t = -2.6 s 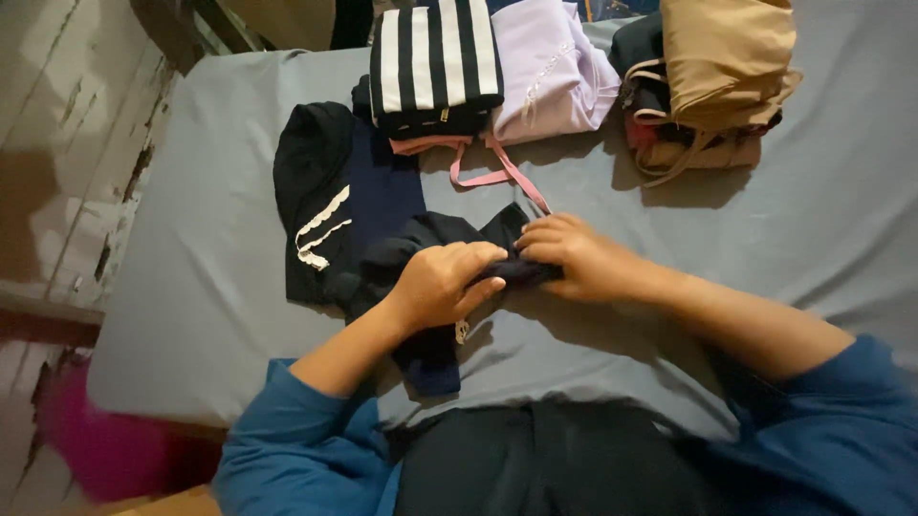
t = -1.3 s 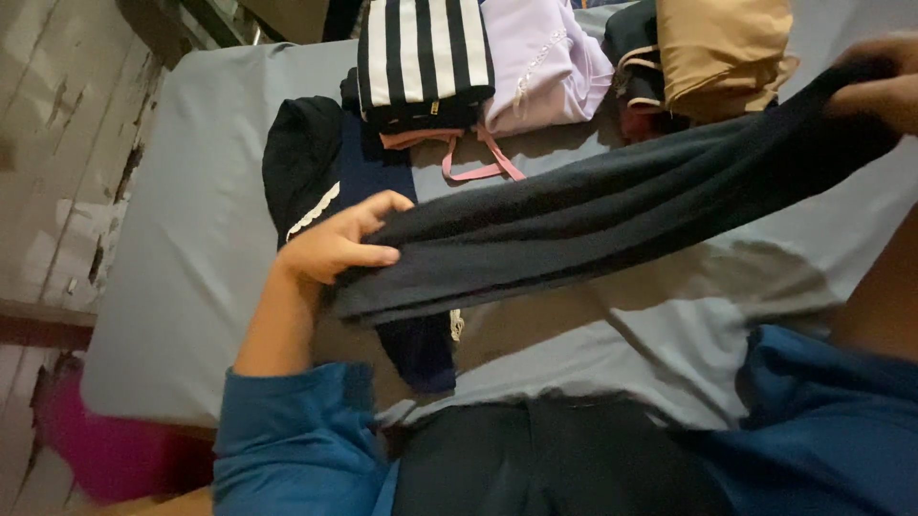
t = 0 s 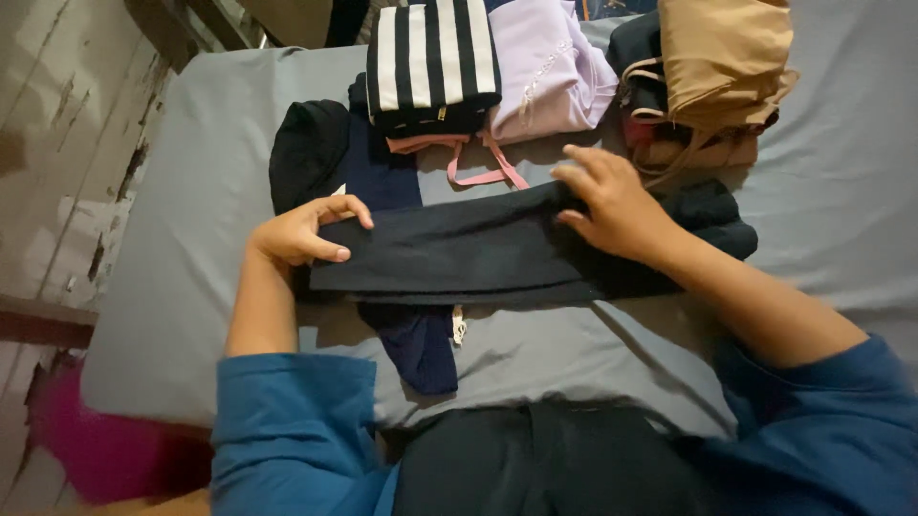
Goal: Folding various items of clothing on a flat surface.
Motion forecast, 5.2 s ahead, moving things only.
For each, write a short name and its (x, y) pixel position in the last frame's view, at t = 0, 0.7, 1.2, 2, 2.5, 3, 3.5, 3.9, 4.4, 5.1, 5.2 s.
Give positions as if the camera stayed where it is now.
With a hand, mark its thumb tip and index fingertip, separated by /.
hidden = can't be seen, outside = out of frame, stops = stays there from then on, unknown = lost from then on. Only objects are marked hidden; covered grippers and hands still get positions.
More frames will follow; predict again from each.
dark charcoal garment: (516, 249) (517, 252) (568, 255) (592, 240) (520, 247) (529, 249) (529, 250) (500, 251) (497, 248) (578, 261) (576, 257)
left hand: (346, 261)/(366, 228) (420, 247)/(434, 201) (524, 240)/(526, 182) (492, 238)/(467, 186) (419, 213)/(409, 143) (519, 289)/(523, 255) (492, 276)/(508, 250) (447, 224)/(422, 206) (426, 232)/(397, 220) (553, 280)/(559, 245) (544, 267)/(550, 241)
right hand: (562, 221)/(554, 175) (546, 240)/(532, 211) (562, 232)/(544, 200) (531, 290)/(524, 230) (573, 238)/(565, 210) (600, 235)/(593, 231) (629, 266)/(614, 260) (578, 286)/(574, 260) (526, 326)/(496, 269) (570, 234)/(556, 185) (584, 227)/(563, 190)

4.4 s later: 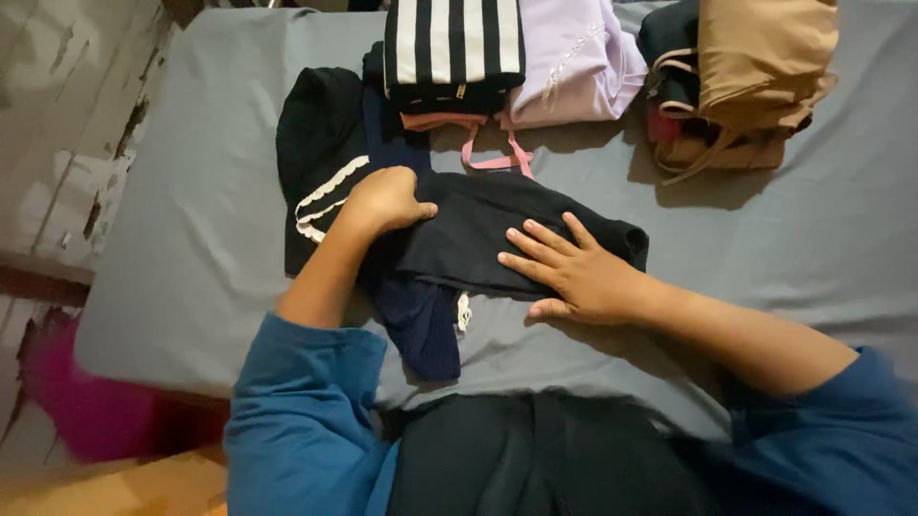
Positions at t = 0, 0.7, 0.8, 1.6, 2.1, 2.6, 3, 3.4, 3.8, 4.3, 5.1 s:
dark charcoal garment: (505, 236) (597, 257) (595, 252) (594, 252) (585, 251) (596, 248) (598, 139) (573, 30) (582, 36) stops
left hand: (433, 214)/(404, 200) (562, 274)/(571, 238) (553, 259)/(561, 233) (552, 276)/(542, 191) (553, 277)/(544, 188) (542, 241)/(533, 182) (489, 173)/(489, 161) (317, 86)/(316, 73) (362, 125)/(348, 106) (413, 158)/(389, 122) (413, 160)/(390, 124)
right hand: (529, 317)/(504, 257) (583, 228)/(572, 176) (598, 221)/(578, 182) (545, 250)/(541, 188) (590, 234)/(616, 207) (609, 229)/(589, 212) (639, 117)/(620, 94) (608, 18)/(610, 8) (587, 119)/(650, 33) (531, 253)/(519, 209) (534, 257)/(520, 212)

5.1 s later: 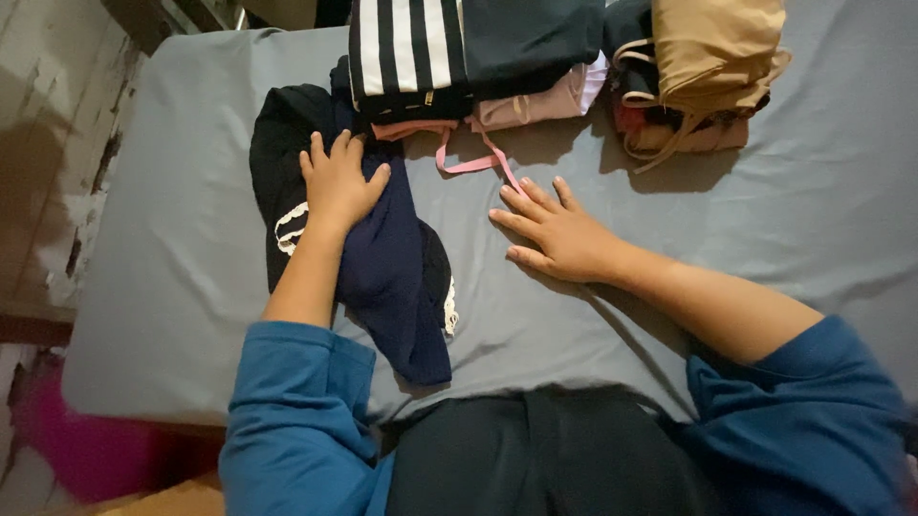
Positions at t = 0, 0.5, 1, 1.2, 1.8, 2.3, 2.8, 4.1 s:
left hand: (386, 169)/(359, 135) (385, 169)/(357, 134) (384, 169)/(358, 135) (384, 170)/(358, 136) (385, 170)/(359, 135) (385, 169)/(359, 135) (384, 169)/(358, 137) (501, 277)/(532, 217)
right hand: (512, 255)/(495, 212) (511, 255)/(494, 212) (511, 255)/(494, 211) (511, 255)/(494, 212) (511, 256)/(494, 212) (512, 256)/(494, 212) (512, 256)/(494, 212) (513, 286)/(495, 236)

